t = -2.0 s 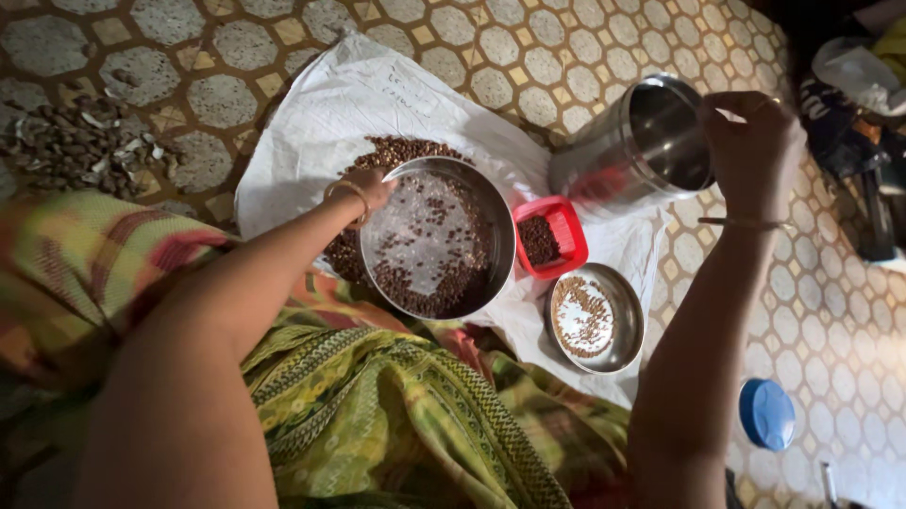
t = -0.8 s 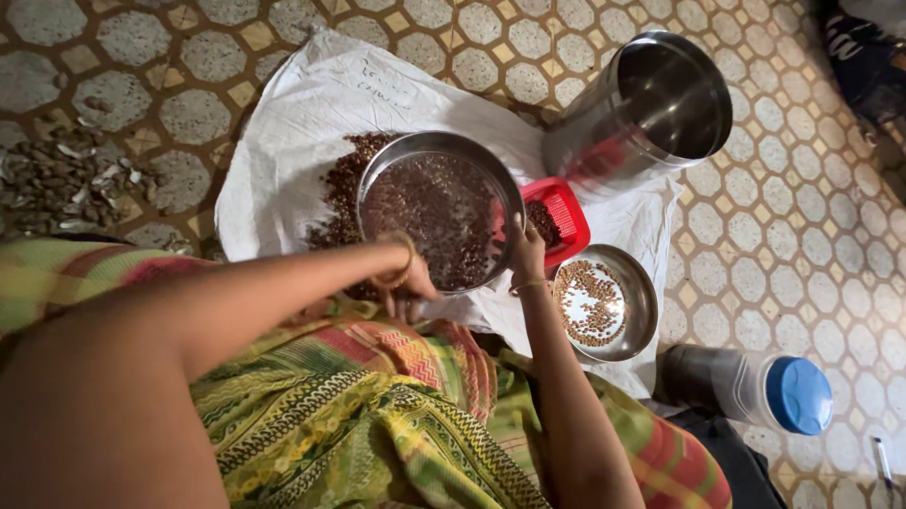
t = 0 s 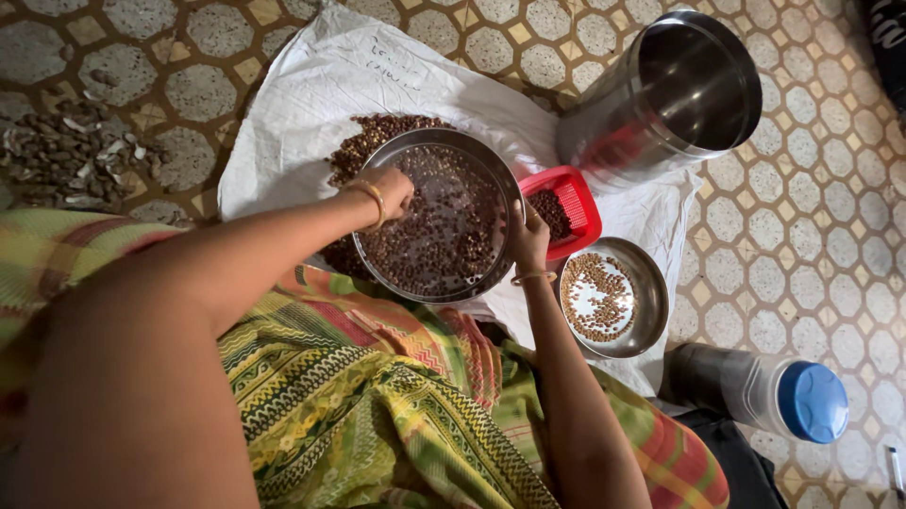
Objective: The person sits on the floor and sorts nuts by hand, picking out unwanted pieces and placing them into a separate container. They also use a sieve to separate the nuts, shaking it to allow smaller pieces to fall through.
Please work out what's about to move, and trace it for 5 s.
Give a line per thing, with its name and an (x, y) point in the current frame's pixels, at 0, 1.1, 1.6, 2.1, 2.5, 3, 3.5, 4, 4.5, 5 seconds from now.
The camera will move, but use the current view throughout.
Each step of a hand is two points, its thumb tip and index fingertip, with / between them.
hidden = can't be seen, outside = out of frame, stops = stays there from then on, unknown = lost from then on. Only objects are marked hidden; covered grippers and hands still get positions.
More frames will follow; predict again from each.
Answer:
left hand: (398, 215)/(399, 210) (382, 232)/(386, 229) (388, 233)/(391, 231) (404, 237)/(403, 235) (384, 234)/(387, 234) (389, 231)/(392, 231) (386, 241)/(388, 242) (420, 194)/(422, 195) (382, 216)/(386, 216) (381, 222)/(382, 221)

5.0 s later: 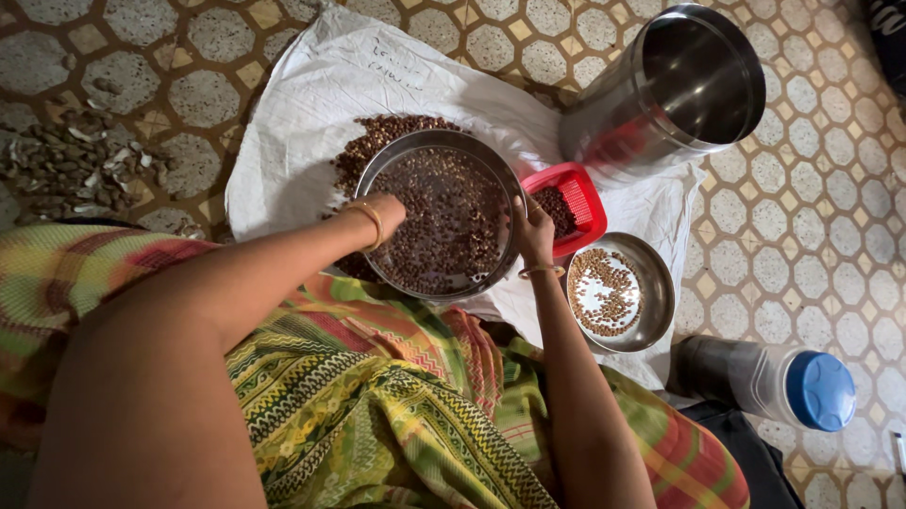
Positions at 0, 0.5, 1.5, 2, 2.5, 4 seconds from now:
left hand: (385, 227)/(386, 226) (415, 215)/(414, 218) (410, 219)/(409, 219) (383, 241)/(383, 240) (382, 255)/(382, 241) (426, 199)/(422, 201)

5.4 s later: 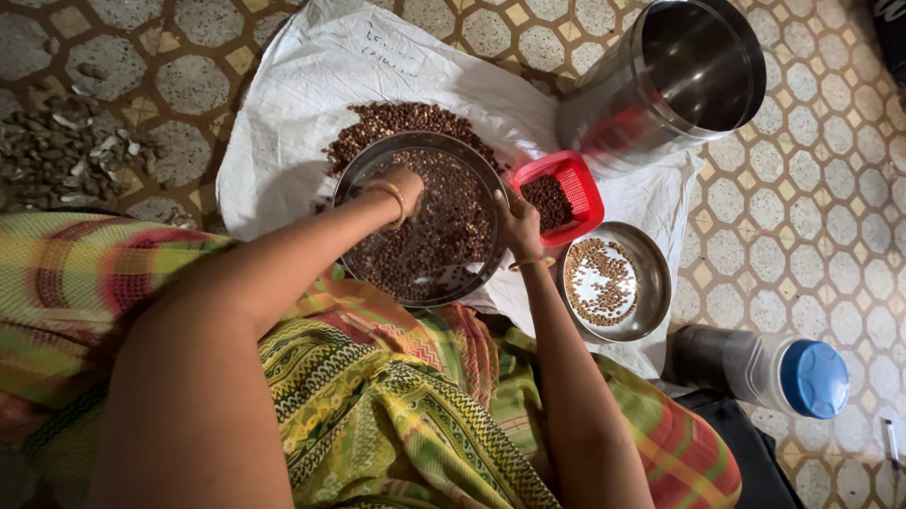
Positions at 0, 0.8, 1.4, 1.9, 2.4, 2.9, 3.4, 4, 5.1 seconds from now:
round steel sieve with nuts: (420, 218) (422, 217) (422, 226) (423, 225) (423, 225) (422, 224) (431, 221) (430, 217) (442, 211)
left hand: (409, 212)/(408, 212) (414, 196)/(409, 193) (396, 212)/(393, 209) (443, 194)/(443, 199) (386, 226)/(390, 215) (415, 232)/(408, 227) (394, 219)/(399, 215) (385, 212)/(388, 210) (413, 194)/(412, 190)
right hand: (498, 194)/(502, 184) (498, 194)/(502, 183) (498, 202)/(501, 190) (501, 203)/(505, 194) (499, 201)/(503, 190) (498, 201)/(504, 189) (508, 204)/(508, 196) (508, 200)/(509, 193) (519, 197)/(515, 187)

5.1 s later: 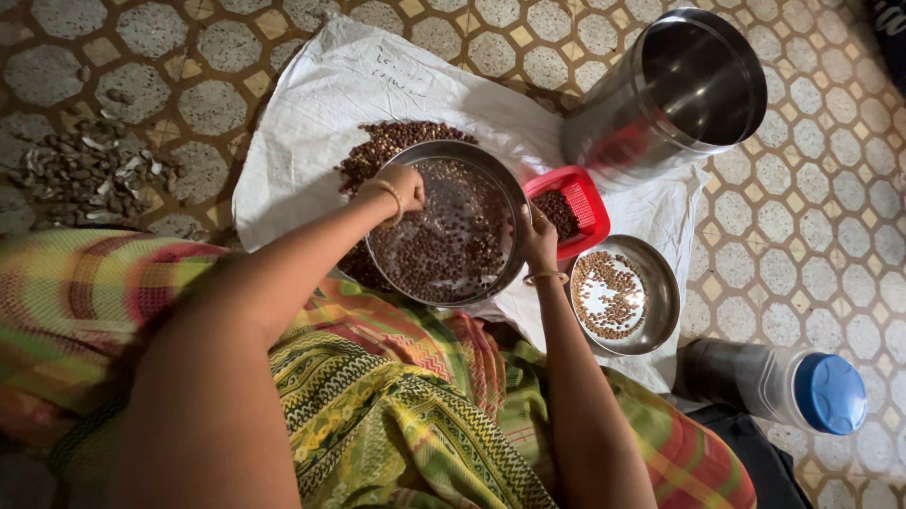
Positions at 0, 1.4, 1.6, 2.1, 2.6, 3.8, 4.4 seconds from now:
left hand: (419, 206)/(418, 202) (446, 156)/(455, 171) (508, 148)/(513, 167) (598, 88)/(593, 101) (396, 187)/(398, 182) (384, 205)/(389, 204) (394, 207)/(398, 207)

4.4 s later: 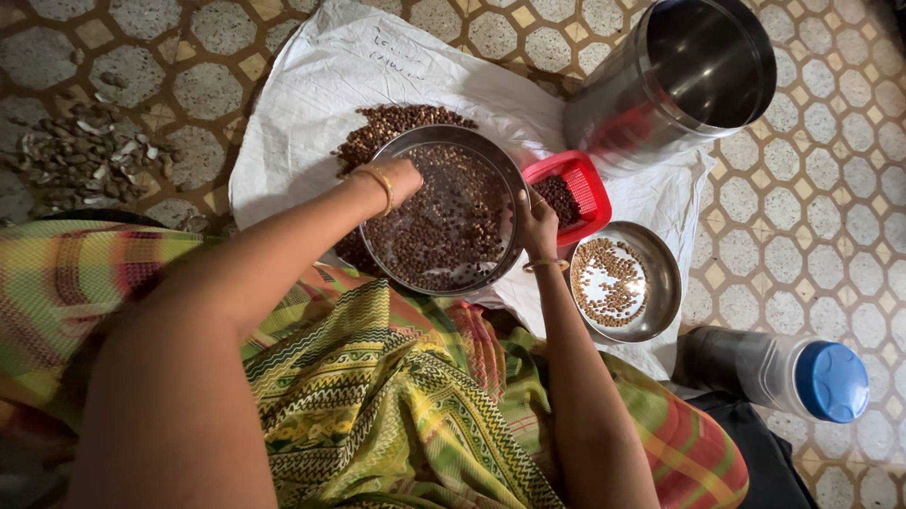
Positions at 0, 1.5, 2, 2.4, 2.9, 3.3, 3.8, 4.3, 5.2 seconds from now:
left hand: (393, 195)/(397, 195) (379, 216)/(385, 214) (394, 232)/(391, 225) (434, 194)/(430, 196) (381, 203)/(387, 201) (378, 206)/(384, 207) (387, 212)/(388, 211) (429, 206)/(426, 212) (384, 224)/(388, 219)

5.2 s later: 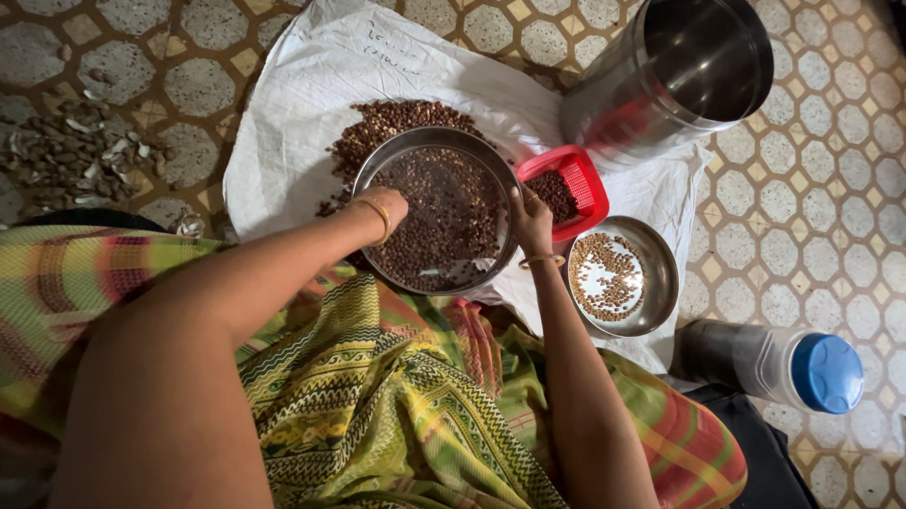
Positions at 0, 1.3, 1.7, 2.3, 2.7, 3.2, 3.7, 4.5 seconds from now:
left hand: (381, 223)/(385, 217) (381, 250)/(381, 232) (381, 252)/(380, 233) (406, 228)/(397, 223) (424, 219)/(423, 225) (386, 249)/(390, 236) (414, 243)/(411, 236) (441, 202)/(448, 201)

